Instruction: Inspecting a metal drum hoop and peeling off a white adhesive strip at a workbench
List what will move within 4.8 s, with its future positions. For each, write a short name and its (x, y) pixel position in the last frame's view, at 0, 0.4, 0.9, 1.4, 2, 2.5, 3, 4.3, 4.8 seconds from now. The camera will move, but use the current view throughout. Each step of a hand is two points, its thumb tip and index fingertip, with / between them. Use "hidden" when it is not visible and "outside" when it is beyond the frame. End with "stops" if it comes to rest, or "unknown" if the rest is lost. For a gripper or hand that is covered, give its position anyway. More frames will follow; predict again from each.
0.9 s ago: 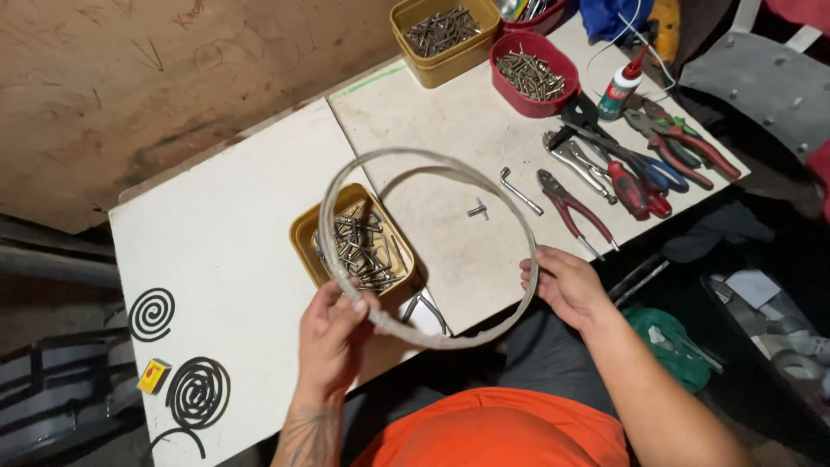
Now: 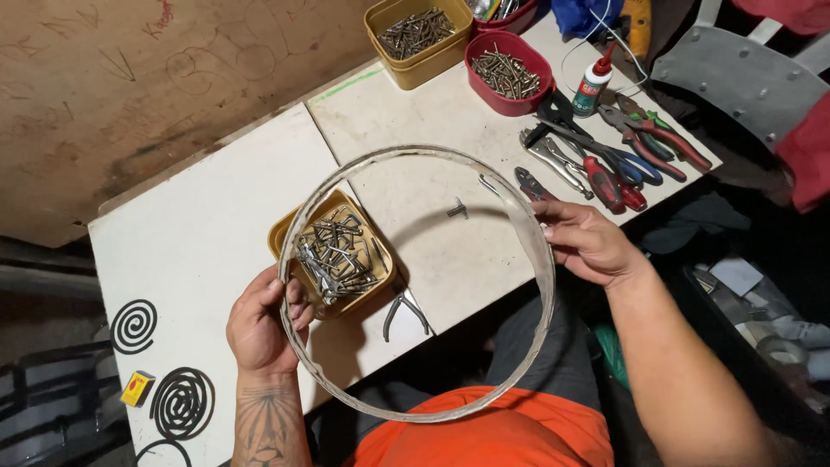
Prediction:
metal drum hoop: (416, 283) (405, 260) (451, 230) (524, 189) (493, 201) (494, 206) (486, 188) (454, 200) (462, 195)
white plastic strip ring: hidden hidden hidden (511, 189) (485, 200) (484, 206) (478, 188) (446, 203) (457, 198)
left hand: (279, 283)/(293, 259) (268, 274)/(285, 251) (317, 240)/(310, 227) (543, 281)/(540, 271) (540, 276)/(539, 277) (545, 275)/(544, 280) (541, 219)/(542, 223) (510, 174)/(507, 178) (518, 271)/(518, 266)
right hand: (547, 236)/(534, 209) (544, 248)/(526, 223) (589, 240)/(571, 212) (601, 223)/(603, 196) (543, 264)/(553, 235) (551, 268)/(556, 233) (527, 273)/(540, 233) (517, 236)/(517, 219) (525, 219)/(528, 192)

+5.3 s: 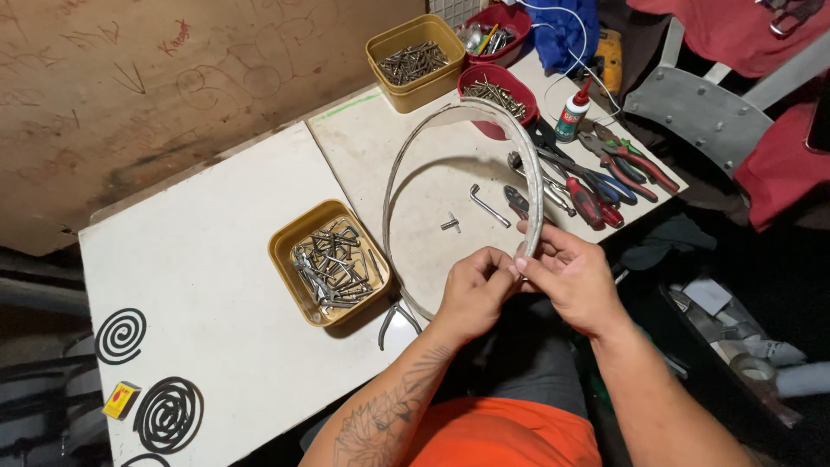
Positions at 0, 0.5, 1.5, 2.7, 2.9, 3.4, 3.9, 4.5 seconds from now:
metal drum hoop: (463, 214) (456, 205) (442, 209) (452, 200) (454, 196) (452, 180) (445, 163) (446, 168)
white plastic strip ring: (458, 215) (451, 207) (435, 212) (428, 202) (430, 194) (436, 183) (432, 166) (416, 174)
left hand: (518, 268)/(517, 271) (528, 217)/(515, 227) (512, 199)/(500, 214) (479, 167)/(481, 181) (454, 157)/(462, 174) (467, 145)/(472, 151) (484, 259)/(477, 239) (483, 197)/(474, 186)
right hand: (516, 261)/(518, 228) (510, 265)/(516, 222) (507, 245)/(503, 229) (523, 214)/(527, 186) (506, 224)/(514, 192) (460, 280)/(479, 272) (471, 210)/(478, 177) (471, 248)/(476, 226)

